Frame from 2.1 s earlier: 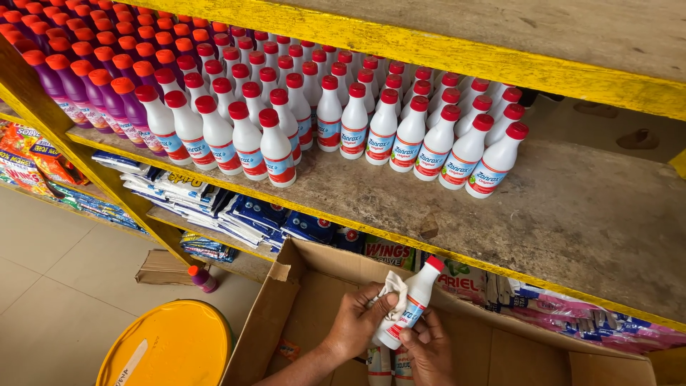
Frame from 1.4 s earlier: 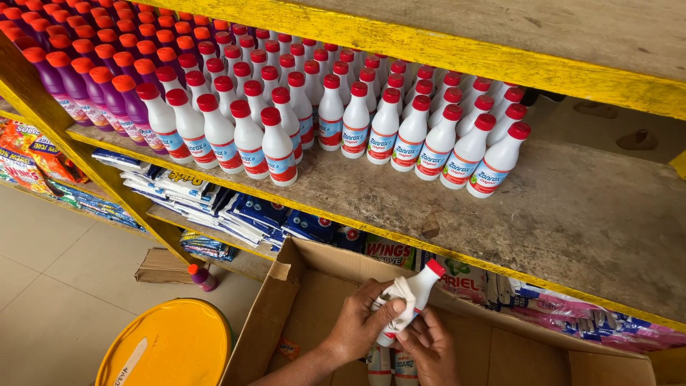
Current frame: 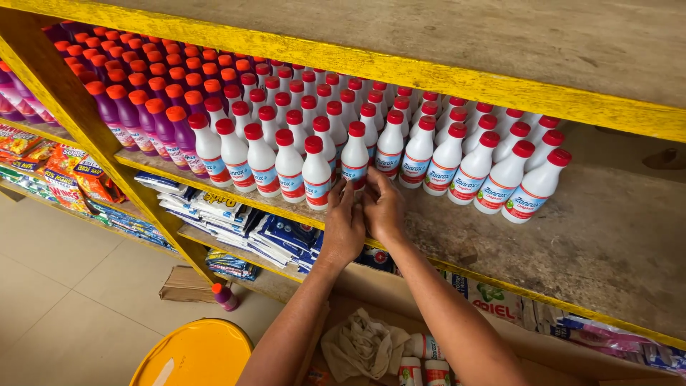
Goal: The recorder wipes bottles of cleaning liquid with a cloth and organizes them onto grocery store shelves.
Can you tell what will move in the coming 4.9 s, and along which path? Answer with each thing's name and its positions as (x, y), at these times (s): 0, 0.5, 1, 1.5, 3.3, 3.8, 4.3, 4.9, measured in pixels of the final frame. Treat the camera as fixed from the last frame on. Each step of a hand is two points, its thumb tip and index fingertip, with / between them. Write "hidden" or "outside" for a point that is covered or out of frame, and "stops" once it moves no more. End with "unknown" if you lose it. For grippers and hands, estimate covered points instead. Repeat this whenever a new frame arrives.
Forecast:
white red-capped bleach bottle: (436, 374) (436, 374) (436, 374) (436, 374) (443, 340) (444, 338) (448, 336) (460, 354)
off-white wiping cloth: (362, 345) (362, 345) (362, 345) (373, 361) (407, 342) (400, 328) (406, 342) (401, 324)
left hand: (356, 209)/(351, 181) (356, 208)/(356, 182) (362, 223)/(360, 200) (373, 344)/(375, 331) (420, 362)/(408, 325) (401, 336)/(396, 324) (413, 346)/(393, 314) (419, 330)/(412, 316)
right hand: (364, 198)/(365, 170) (362, 199)/(361, 166) (374, 235)/(378, 211) (436, 380)/(439, 365) (423, 356)/(388, 351) (391, 376)/(384, 359) outside/(398, 350) (403, 385)/(394, 350)

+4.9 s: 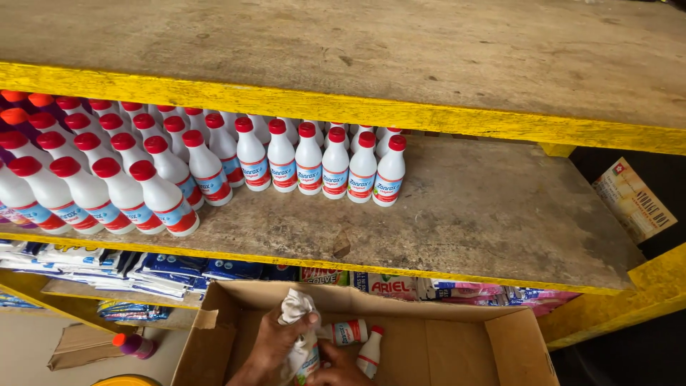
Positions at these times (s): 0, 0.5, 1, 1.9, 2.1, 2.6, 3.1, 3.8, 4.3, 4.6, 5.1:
white red-capped bleach bottle: (305, 352) (322, 365) (328, 375) (330, 371) (326, 350) (320, 373) (324, 354) (318, 367) (317, 367) (321, 364) (320, 356)
off-white wiping cloth: (298, 322) (310, 335) (312, 342) (324, 340) (326, 362) (320, 346) (330, 347) (316, 336) (319, 337) (306, 330) (318, 331)
left hand: (316, 322)/(312, 309) (320, 323)/(318, 317) (331, 350)/(328, 337) (319, 362)/(320, 334) outside/(347, 342) (326, 341)/(314, 319) (334, 345)/(321, 313) (324, 333)/(321, 316) (328, 337)/(322, 321) (319, 334)/(313, 330) (328, 336)/(322, 326)
right hand: (313, 378)/(305, 345) (321, 379)/(318, 347) (329, 384)/(320, 362) (344, 357)/(329, 354) (341, 362)/(326, 356) (330, 369)/(318, 358) (334, 351)/(324, 347) (337, 354)/(322, 347) (330, 368)/(324, 353) (334, 362)/(323, 350) (338, 354)/(325, 352)

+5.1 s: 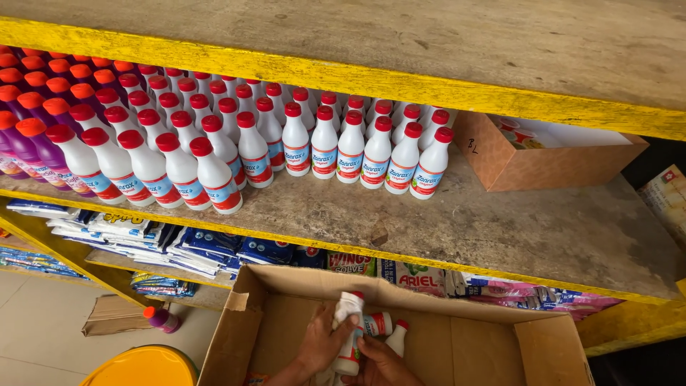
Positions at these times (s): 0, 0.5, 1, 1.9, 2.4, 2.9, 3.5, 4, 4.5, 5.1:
white red-capped bleach bottle: (349, 338) (346, 346) (351, 333) (347, 336) (366, 322) (369, 315) (353, 339) (354, 349) (345, 344) (355, 310)
off-white wiping cloth: (345, 315) (351, 324) (352, 326) (343, 330) (335, 337) (335, 317) (340, 324) (343, 325) (333, 331) (348, 325)
left hand: (354, 320)/(348, 312) (352, 322)/(340, 300) (355, 320)/(344, 297) (342, 309)/(344, 326) (329, 314)/(344, 326) (335, 307)/(347, 302) (347, 311)/(338, 295) (338, 299)/(340, 296) (325, 300)/(335, 300) (352, 318)/(347, 289)
right hand: (361, 340)/(348, 338) (358, 347)/(344, 342) (358, 340)/(347, 324) (352, 352)/(346, 328) (351, 351)/(365, 313) (358, 341)/(371, 310) (342, 366)/(352, 327) (356, 349)/(344, 331) (350, 364)/(349, 332) (367, 333)/(362, 316)

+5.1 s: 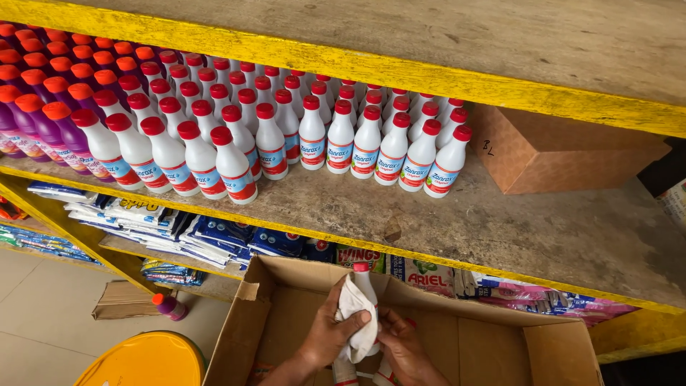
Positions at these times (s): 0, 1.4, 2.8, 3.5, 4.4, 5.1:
white red-capped bleach bottle: (363, 306) (374, 305) (359, 229) (265, 162) stops
white red-capped bleach bottle: (375, 320) (375, 320) (375, 320) (375, 320) (375, 320) (357, 323)
off-white wiping cloth: (357, 320) (348, 314) (288, 339) stops
left hand: (361, 313)/(356, 284) (361, 304)/(359, 293) (327, 290)/(334, 250) (265, 218)/(255, 181) (269, 216)/(259, 186) (300, 306)/(297, 297)
right hand: (375, 330)/(370, 312) (386, 323)/(374, 306) (347, 265)/(365, 230) (278, 198)/(280, 161) (286, 213)/(295, 180) (370, 327)/(360, 307)

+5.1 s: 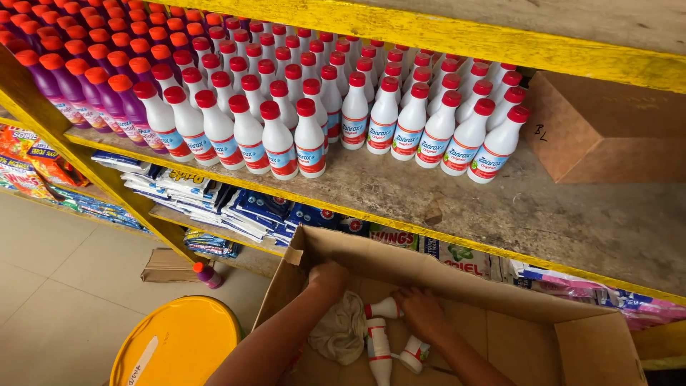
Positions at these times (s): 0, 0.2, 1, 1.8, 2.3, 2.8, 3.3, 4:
white red-capped bleach bottle: (389, 309) (395, 299) (393, 311) (381, 361) (387, 371) (393, 381) (404, 289) (367, 320)
off-white wiping cloth: (340, 327) (341, 322) (400, 314) (373, 303) (364, 306) (359, 316) (375, 312) (359, 306)
left hand: (333, 288)/(331, 279) (325, 275)/(319, 275) (382, 289)/(392, 276) (359, 271)/(365, 273) (358, 291)/(367, 273) (357, 318)/(358, 316) (383, 302)/(388, 290) (363, 281)/(369, 282)
right hand: (403, 314)/(394, 293) (409, 316)/(402, 290) (396, 314)/(396, 289) (381, 337)/(393, 335) outside/(381, 376) outside/(385, 366) (413, 313)/(401, 295) (374, 332)/(362, 316)

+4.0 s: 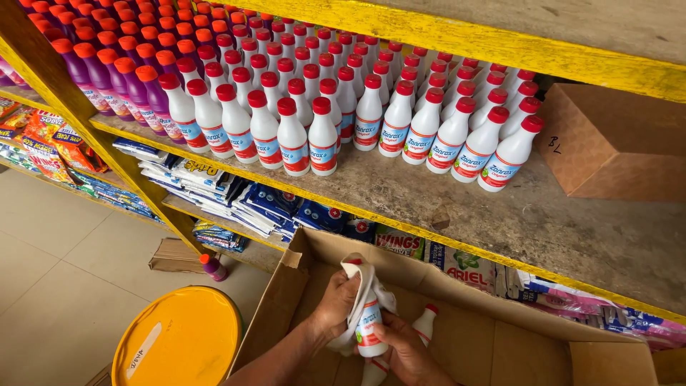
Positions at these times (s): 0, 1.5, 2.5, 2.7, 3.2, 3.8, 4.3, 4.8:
white red-capped bleach bottle: (368, 318) (387, 291) (396, 275) (394, 282) (394, 279) (390, 281) (386, 285) (380, 289)
off-white wiping cloth: (362, 295) (369, 300) (366, 317) (362, 319) (372, 310) (368, 306) (369, 295) (371, 293)
left hand: (366, 279)/(372, 281) (379, 292)/(380, 277) (369, 284)/(382, 291) (369, 285)/(380, 287) (385, 294)/(388, 285) (379, 290)/(383, 280) stops
right hand: (374, 331)/(363, 314) (390, 319)/(387, 298) (385, 301)/(400, 268) (383, 302)/(400, 273) (409, 286)/(393, 282) (397, 292)/(393, 282) (394, 294)/(378, 289) (388, 300)/(377, 293)

